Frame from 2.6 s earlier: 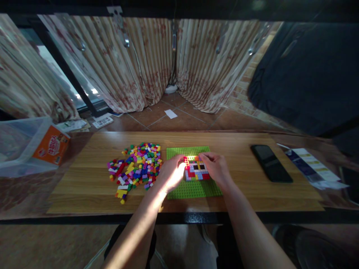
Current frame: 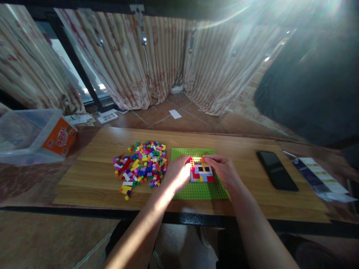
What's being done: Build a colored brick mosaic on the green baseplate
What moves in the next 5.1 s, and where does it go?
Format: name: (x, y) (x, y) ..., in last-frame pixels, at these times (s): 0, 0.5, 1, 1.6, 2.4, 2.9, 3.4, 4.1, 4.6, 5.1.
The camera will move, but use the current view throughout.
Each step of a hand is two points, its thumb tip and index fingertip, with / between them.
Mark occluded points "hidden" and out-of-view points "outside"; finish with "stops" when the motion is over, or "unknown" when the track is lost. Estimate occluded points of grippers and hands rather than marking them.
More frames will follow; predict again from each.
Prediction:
small lavender brick: hidden hidden hidden hidden (154, 161) (185, 163) (196, 165) (209, 158) stops
left hand: (190, 163)/(194, 163) (190, 162)/(195, 160) (166, 158)/(171, 153) (156, 161)/(159, 159) (152, 160)/(155, 158) (185, 159)/(182, 155) (199, 162)/(196, 160) (192, 156)/(191, 157) (194, 158)/(193, 158) (190, 157)/(190, 157)
right hand: (204, 158)/(202, 158) (207, 156)/(202, 158) (207, 155)/(204, 158) (206, 156)/(204, 159) (206, 156)/(202, 158) (200, 158)/(194, 153) (202, 164)/(198, 160) (209, 160)/(207, 157) stops

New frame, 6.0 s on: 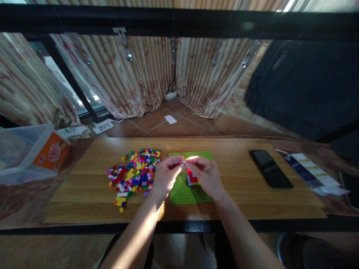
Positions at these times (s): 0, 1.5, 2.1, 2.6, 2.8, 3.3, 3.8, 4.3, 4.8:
small lavender brick: (185, 164) (184, 159) (206, 161) (205, 162) (205, 162) (205, 162) (205, 162) (207, 162) hidden
left hand: (187, 166)/(184, 159) (177, 165)/(176, 158) (190, 170)/(190, 165) (189, 171)/(189, 166) (190, 172)/(190, 165) (192, 176)/(192, 164) (190, 175)/(190, 162) (189, 175)/(188, 161) (192, 176)/(194, 170)
right hand: (186, 164)/(185, 165) (185, 162)/(181, 159) (206, 164)/(202, 161) (207, 162)/(202, 162) (206, 162)/(202, 161) (205, 162)/(201, 163) (205, 162)/(202, 160) (207, 158)/(204, 162) (204, 160)/(203, 162)

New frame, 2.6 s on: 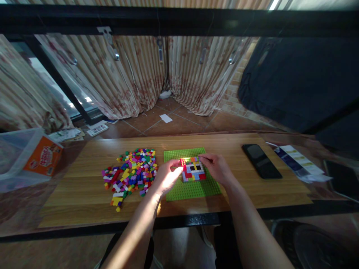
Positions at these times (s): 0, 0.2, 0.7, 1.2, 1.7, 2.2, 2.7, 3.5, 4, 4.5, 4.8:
small purple brick: hidden hidden hidden hidden hidden hidden hidden (132, 173) (166, 161) (188, 155) (190, 157)
left hand: (183, 168)/(183, 163) (184, 169)/(184, 162) (186, 172)/(186, 161) (185, 172)/(184, 160) (184, 171)/(182, 158) (186, 173)/(189, 167) (131, 176)/(136, 174) (131, 177)/(135, 180) (166, 163)/(168, 161) (177, 162)/(176, 160) (177, 165)/(177, 162)
right hand: (200, 158)/(196, 158) (199, 158)/(196, 158) (199, 158)/(196, 159) (199, 158)/(196, 157) (200, 155)/(198, 158) (198, 157)/(197, 159) (198, 156)/(198, 158) (199, 154)/(198, 159) (174, 167)/(171, 161) (188, 158)/(186, 156) (192, 160)/(189, 159)

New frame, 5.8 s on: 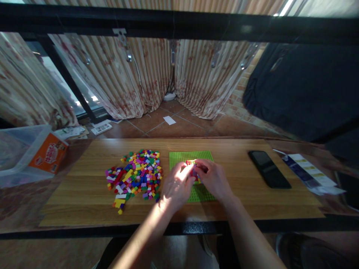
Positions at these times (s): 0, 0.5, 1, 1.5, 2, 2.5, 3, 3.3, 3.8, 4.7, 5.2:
small pink brick: hidden hidden hidden hidden hidden hidden (167, 159) (180, 164) (181, 166) (163, 180) (160, 185)
small green and yellow brick piece: hidden hidden hidden hidden hidden hidden (166, 162) (175, 163) (176, 164) hidden hidden
left hand: (192, 177)/(194, 165) (194, 177)/(195, 168) (192, 177)/(194, 172) (171, 167)/(174, 163) (127, 185)/(128, 184) (129, 176)/(130, 175) (169, 166)/(167, 164) (179, 169)/(177, 164) (181, 167)/(180, 166) (131, 165)/(136, 158) (134, 169)/(138, 167)
right hand: (197, 168)/(193, 164) (197, 168)/(192, 163) (197, 169)/(193, 164) (195, 166)/(196, 163) (192, 167)/(189, 167) (191, 166)/(188, 167) (176, 169)/(174, 167) (181, 168)/(179, 167) (182, 168)/(181, 170) (167, 180)/(164, 182) (165, 186)/(161, 188)

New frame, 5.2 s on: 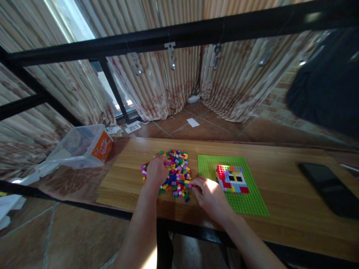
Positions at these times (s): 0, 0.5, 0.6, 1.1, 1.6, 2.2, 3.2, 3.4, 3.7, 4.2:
small magenta brick: (169, 163) (193, 167) (199, 169) (239, 166) (231, 171) stops
left hand: (164, 166)/(168, 165) (192, 169)/(195, 169) (199, 172)/(201, 172) (209, 174)/(211, 174) (218, 179)/(221, 177) (217, 179)/(219, 178) (213, 177)/(214, 175) (206, 170)/(208, 168) (193, 164)/(195, 161) (192, 165)/(194, 162)
right hand: (194, 186)/(190, 188) (202, 174)/(197, 170) (202, 173)/(197, 169) (242, 168)/(236, 167) (233, 171)/(230, 170) (236, 168)/(234, 162) (230, 166)/(228, 164) (239, 162)/(234, 162) (237, 161)/(233, 161) (235, 161)/(233, 161)

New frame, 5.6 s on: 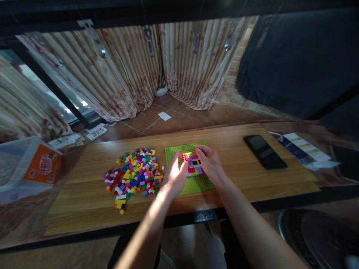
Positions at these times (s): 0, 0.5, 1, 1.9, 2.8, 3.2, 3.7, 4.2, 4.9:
green baseplate with brick mosaic: (190, 168) (204, 177) stops
small red and yellow brick piece: hidden hidden hidden hidden (159, 178) (161, 173) (184, 162) (198, 161) (200, 157)
left hand: (186, 161)/(180, 152) (205, 177)/(195, 158) (207, 174)/(195, 155) (217, 181)/(205, 157) (155, 183)/(159, 180) (160, 174)/(160, 179) (185, 165)/(184, 171) (197, 166)/(196, 167) (199, 155)/(197, 160)
right hand: (196, 148)/(193, 148) (203, 145)/(199, 151) (215, 140)/(210, 145) (208, 142)/(201, 146) (207, 143)/(203, 149) (207, 144)/(202, 148) (214, 141)/(210, 143) (214, 147)/(210, 148) (201, 159)/(199, 158)

